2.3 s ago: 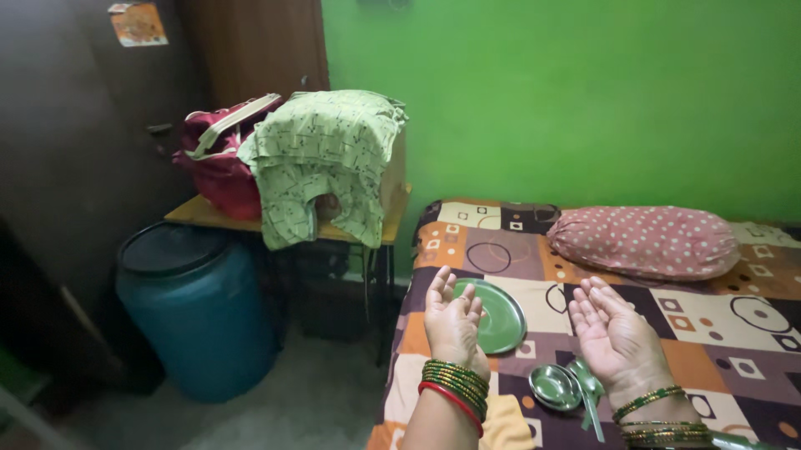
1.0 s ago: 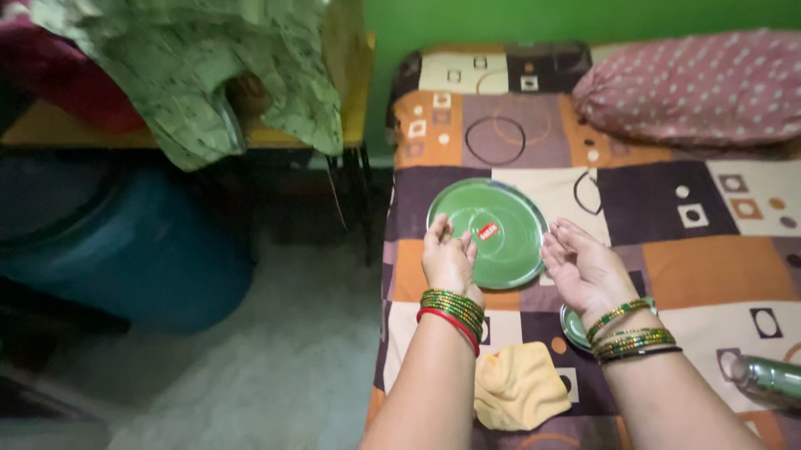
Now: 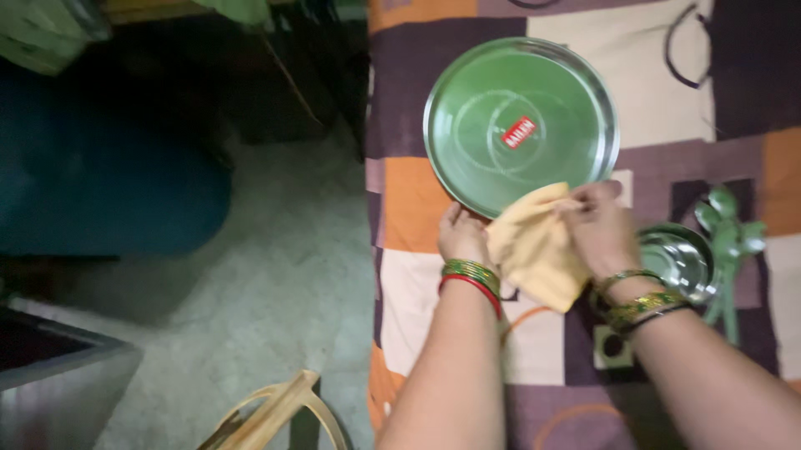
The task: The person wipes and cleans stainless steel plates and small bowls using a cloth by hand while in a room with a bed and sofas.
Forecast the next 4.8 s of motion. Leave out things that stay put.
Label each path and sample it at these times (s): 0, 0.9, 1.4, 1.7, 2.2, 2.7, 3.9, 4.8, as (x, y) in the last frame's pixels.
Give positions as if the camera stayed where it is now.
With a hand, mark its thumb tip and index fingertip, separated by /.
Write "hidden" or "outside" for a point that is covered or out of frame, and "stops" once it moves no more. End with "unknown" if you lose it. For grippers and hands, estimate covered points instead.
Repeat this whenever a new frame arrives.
large round steel plate with red sticker: (521, 130) (506, 199) (479, 196) (464, 183) stops
pale yellow cloth: (538, 246) (528, 253) (559, 224) (524, 178) (463, 228) (512, 238) (484, 248) (508, 267)
left hand: (475, 219)/(460, 201) (441, 239)/(434, 239) (434, 261)/(395, 225) (430, 270)/(394, 234) (428, 265)/(395, 234) (431, 259)/(397, 227) (431, 262)/(401, 226) (430, 263)/(404, 226)
right hand: (556, 212)/(569, 202) (521, 262)/(526, 235) (517, 234)/(542, 189) (476, 176)/(501, 133) (422, 243)/(414, 198) (474, 252)/(474, 206) (446, 270)/(430, 230) (490, 298)/(453, 269)

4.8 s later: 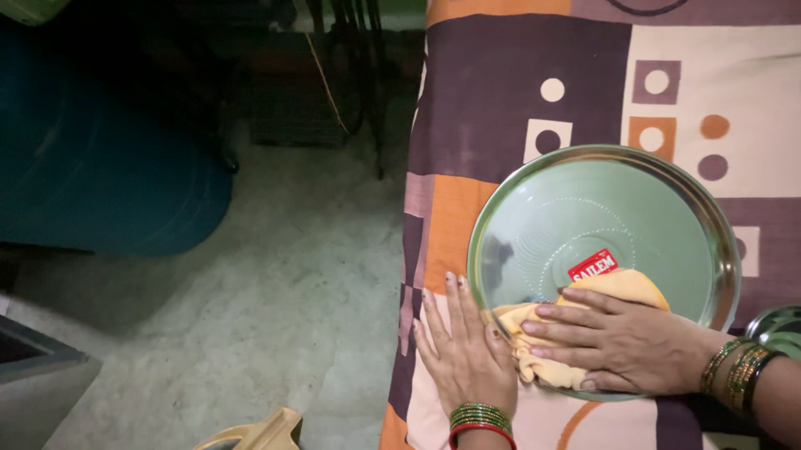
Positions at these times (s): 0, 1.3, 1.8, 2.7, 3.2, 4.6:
pale yellow cloth: (578, 328) (563, 250) (640, 229) (666, 259) (620, 230) (558, 261)
right hand: (577, 386)/(528, 345) (506, 300)/(486, 247) (573, 226)/(595, 168) (606, 239)/(656, 196) (556, 219)/(585, 165) (504, 281)/(498, 230)

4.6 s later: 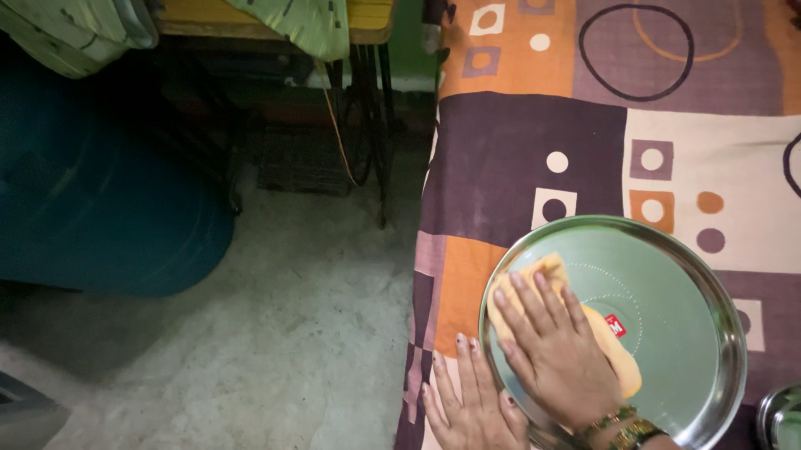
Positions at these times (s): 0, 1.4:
right hand: (505, 344)/(500, 293) (509, 325)/(508, 273)

